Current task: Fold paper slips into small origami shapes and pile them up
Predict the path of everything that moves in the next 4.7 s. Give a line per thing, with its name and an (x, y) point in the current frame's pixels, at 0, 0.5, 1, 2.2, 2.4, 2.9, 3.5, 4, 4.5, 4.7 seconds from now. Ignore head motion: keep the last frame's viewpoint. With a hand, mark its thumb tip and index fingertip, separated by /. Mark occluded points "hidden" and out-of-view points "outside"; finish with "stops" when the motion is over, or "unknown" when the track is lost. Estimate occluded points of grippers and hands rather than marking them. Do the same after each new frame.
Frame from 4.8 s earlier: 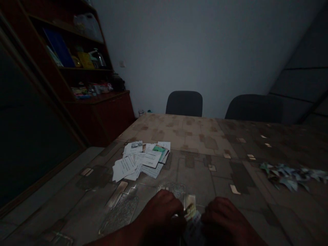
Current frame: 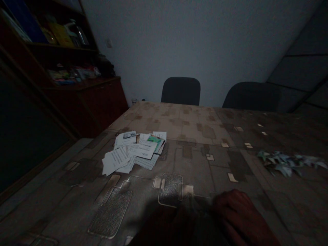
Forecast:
printed paper slip: (201, 213) (197, 212) (197, 212) (198, 213) (196, 212) (183, 211) (190, 208) (193, 205) (184, 200) (187, 200)
right hand: (217, 216)/(213, 220) (207, 210)/(208, 215) (205, 207)/(206, 212) (223, 227)/(208, 220) (219, 231)/(208, 221) (194, 214)/(192, 218) (223, 226)/(210, 223) (203, 212)/(201, 210) (195, 194)/(193, 197) (203, 189)/(203, 194)

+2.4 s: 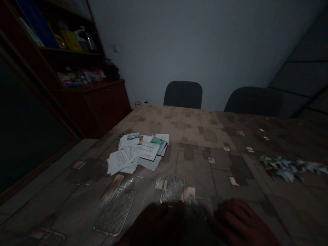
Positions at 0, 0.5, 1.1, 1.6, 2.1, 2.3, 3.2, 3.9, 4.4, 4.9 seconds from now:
printed paper slip: (197, 214) (185, 213) (192, 210) (195, 207) (186, 202) (188, 202) (189, 199) (190, 190) (187, 189) (187, 191)
left hand: (178, 232)/(182, 219) (163, 227)/(172, 217) (164, 216)/(170, 202) (186, 202)/(182, 209) (175, 198)/(180, 202) (173, 196)/(178, 200) (175, 190)/(175, 194) (189, 197)/(184, 180) (183, 195)/(180, 177) (182, 198)/(182, 181)
right hand: (221, 233)/(209, 223) (196, 215)/(193, 220) (224, 228)/(212, 225) (205, 214)/(203, 213) (197, 196)/(195, 199) (205, 191)/(205, 196) (197, 194)/(194, 192) (207, 187)/(203, 190) (202, 193)/(200, 192) (198, 192)/(197, 191)

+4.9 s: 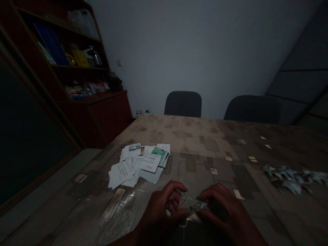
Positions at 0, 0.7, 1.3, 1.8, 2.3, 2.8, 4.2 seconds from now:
left hand: (185, 214)/(185, 195) (187, 215)/(183, 197) (185, 214)/(183, 198) (182, 206)/(179, 190) (184, 210)/(181, 195) (185, 210)/(183, 197) (188, 202)/(178, 197)
right hand: (202, 207)/(201, 206) (203, 210)/(201, 207) (199, 215)/(201, 215) (205, 213)/(203, 207) (204, 215)/(203, 211) (203, 217)/(203, 218) (202, 207)/(203, 204)

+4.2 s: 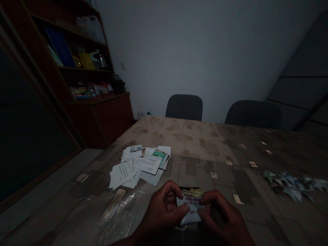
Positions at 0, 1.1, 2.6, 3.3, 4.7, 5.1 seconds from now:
printed paper slip: (190, 206) (187, 219) (191, 219) (188, 205) (192, 221) (191, 218)
left hand: (187, 205)/(178, 200) (191, 213)/(183, 212) (184, 208)/(187, 214) (178, 188)/(173, 191) (187, 214)/(185, 219) (193, 229)/(184, 240)
right hand: (201, 210)/(202, 207) (194, 215)/(196, 220) (203, 217)/(203, 223) (201, 208)/(196, 193) (200, 220)/(198, 221) (199, 223)/(201, 232)

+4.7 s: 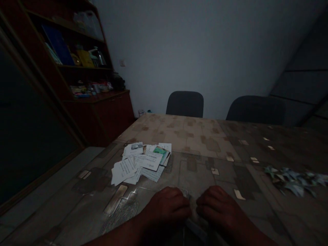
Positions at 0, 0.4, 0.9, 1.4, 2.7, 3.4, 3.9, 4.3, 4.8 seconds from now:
printed paper slip: (193, 215) (192, 213) (201, 221) (200, 218) stops
left hand: (188, 208)/(187, 214) (194, 223)/(185, 233) (187, 224)/(188, 229) (189, 218)/(187, 219) (194, 237)/(196, 231) (194, 238)/(195, 229) (194, 233)/(197, 227) (185, 231)/(189, 228) (186, 232)/(190, 225)
right hand: (201, 215)/(200, 216) (200, 217)/(203, 226) (209, 223)/(208, 227) (208, 214)/(213, 225) (210, 212)/(210, 218) (209, 211)/(209, 217) (209, 226)/(204, 224) (212, 229)/(207, 230) (214, 228)/(209, 231)

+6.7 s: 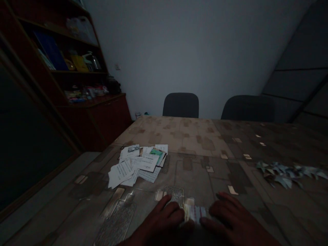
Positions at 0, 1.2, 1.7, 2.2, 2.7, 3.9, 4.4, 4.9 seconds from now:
printed paper slip: (194, 214) (195, 215) (201, 214) (197, 219) (195, 222) (200, 219) stops
left hand: (186, 226)/(187, 224) (192, 232)/(195, 206) (191, 216)/(189, 216) (197, 222)/(195, 223) (189, 231)/(183, 240) outside/(194, 237) outside/(196, 233) outside/(197, 244)
right hand: (213, 223)/(204, 222) (221, 216)/(212, 217) (218, 214)/(206, 211) (212, 227)/(202, 218) (203, 234)/(206, 240) (197, 217)/(201, 220) (198, 216)/(202, 220) (198, 214)/(201, 219)

